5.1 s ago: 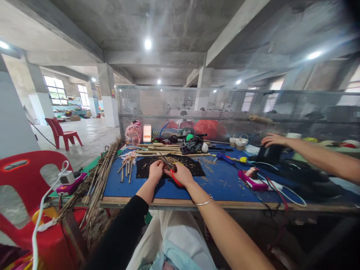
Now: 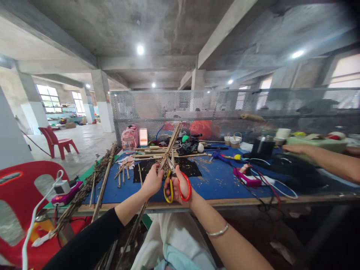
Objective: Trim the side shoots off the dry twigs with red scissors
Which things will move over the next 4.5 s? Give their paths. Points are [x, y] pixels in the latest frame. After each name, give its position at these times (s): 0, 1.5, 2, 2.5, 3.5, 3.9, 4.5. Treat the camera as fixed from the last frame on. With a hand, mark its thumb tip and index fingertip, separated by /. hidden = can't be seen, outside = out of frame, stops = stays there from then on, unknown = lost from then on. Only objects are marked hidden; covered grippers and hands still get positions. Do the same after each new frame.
red and yellow handled scissors: [175, 180] [174, 180] [173, 182] [172, 181] [171, 187] [171, 187] [171, 181]
left hand: [163, 170]/[161, 166] [164, 178]/[161, 170] unknown
right hand: [178, 166]/[168, 181] [176, 168]/[166, 184] [174, 170]/[168, 187] [173, 169]/[169, 186] [171, 171]/[165, 187] [170, 170]/[166, 187] [171, 166]/[167, 181]

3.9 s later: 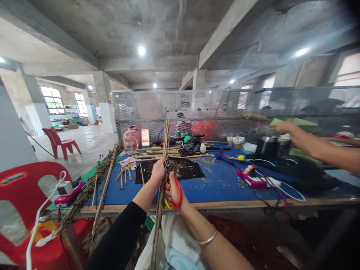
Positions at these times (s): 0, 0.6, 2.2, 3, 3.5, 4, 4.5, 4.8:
red and yellow handled scissors: [173, 189] [173, 183] [178, 170] [180, 170] [180, 170] [179, 170] [183, 160] [185, 154]
bundle of long dry twigs: [163, 180] [164, 179] [170, 178] [172, 177] [171, 176] [171, 177] [175, 163] [177, 154]
left hand: [163, 160]/[167, 165] [167, 158]/[171, 164] [161, 151]/[162, 155] [132, 236]/[135, 237] [171, 159]/[169, 160] [161, 167]/[160, 170] [152, 194]/[149, 188] [179, 159]/[176, 158]
right hand: [172, 172]/[168, 188] [173, 168]/[169, 183] [166, 172]/[171, 171] [170, 169]/[176, 169] stops

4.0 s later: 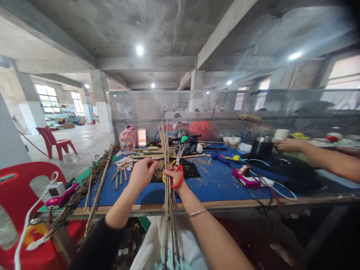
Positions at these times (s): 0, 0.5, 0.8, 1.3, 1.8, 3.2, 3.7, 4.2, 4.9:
red and yellow handled scissors: [175, 170] [179, 159] [180, 153] [176, 148] [177, 147] [190, 166] [201, 168] [210, 176] [214, 174]
bundle of long dry twigs: [168, 176] [171, 162] [173, 153] [167, 151] [166, 151] hidden [156, 157] stops
left hand: [157, 166]/[156, 170] [147, 194]/[145, 188] [175, 158]/[172, 157] [170, 158]/[171, 155] [174, 150]/[175, 148] unknown

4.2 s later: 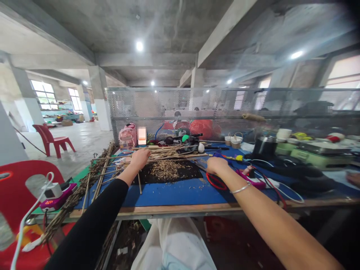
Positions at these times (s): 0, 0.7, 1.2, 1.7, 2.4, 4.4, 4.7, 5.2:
left hand: [151, 153]/[149, 155] [159, 150]/[155, 153] [164, 144]/[163, 146] unknown
right hand: [201, 167]/[205, 164] [167, 150]/[169, 153] [169, 137]/[168, 140] [175, 146]/[178, 148] [168, 147]/[169, 147] [173, 140]/[173, 142] [173, 160]/[172, 158] [173, 148]/[172, 149]

